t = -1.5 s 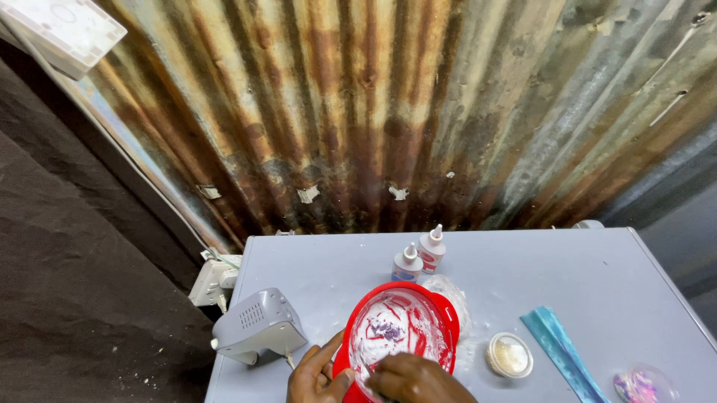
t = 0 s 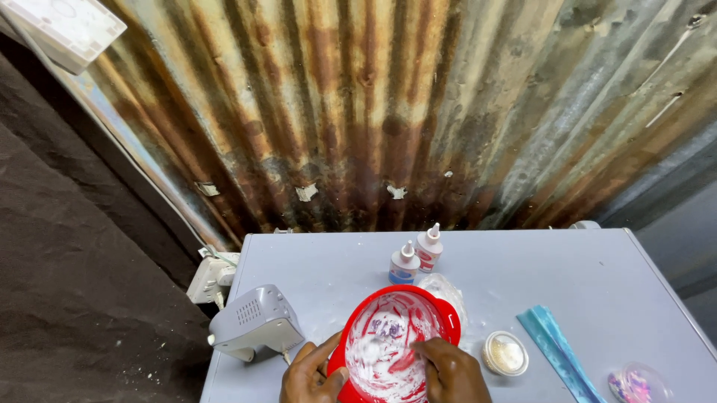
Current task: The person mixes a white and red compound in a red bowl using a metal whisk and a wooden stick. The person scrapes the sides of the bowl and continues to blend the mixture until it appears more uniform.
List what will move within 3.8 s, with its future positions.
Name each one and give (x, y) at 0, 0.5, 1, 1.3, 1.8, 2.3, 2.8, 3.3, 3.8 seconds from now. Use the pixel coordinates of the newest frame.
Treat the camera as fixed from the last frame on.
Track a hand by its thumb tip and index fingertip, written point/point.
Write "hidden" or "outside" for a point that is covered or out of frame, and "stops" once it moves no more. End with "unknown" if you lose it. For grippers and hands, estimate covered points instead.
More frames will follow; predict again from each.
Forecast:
metal fork: (406, 354) (419, 325) (427, 335) (431, 332) (423, 345) (438, 330) (425, 311) (408, 316) hidden
left hand: (342, 364)/(335, 327) (342, 365)/(336, 327) (344, 365)/(335, 329) (342, 366)/(335, 330) (350, 366)/(340, 327) (355, 370)/(351, 330) stops
right hand: (432, 355)/(414, 338) (445, 350)/(432, 333) (451, 358)/(447, 344) (454, 359)/(448, 344) (449, 368)/(442, 354) (469, 330)/(461, 334) (421, 303)/(411, 302) (414, 318)/(407, 307) outside/(376, 380)

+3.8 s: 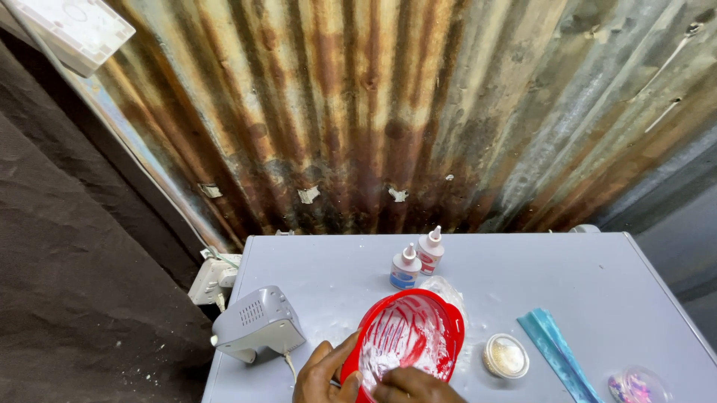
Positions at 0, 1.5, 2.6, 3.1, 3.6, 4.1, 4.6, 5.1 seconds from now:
metal fork: hidden (419, 355) (440, 344) (436, 362) (416, 399) (428, 373) (397, 394) (381, 388)
right hand: outside/(378, 381) (435, 345)/(425, 344) (460, 381)/(454, 352) (452, 382)/(444, 372) (434, 400)/(423, 398) outside/(434, 384) outside/(406, 391) (403, 400)/(390, 384)

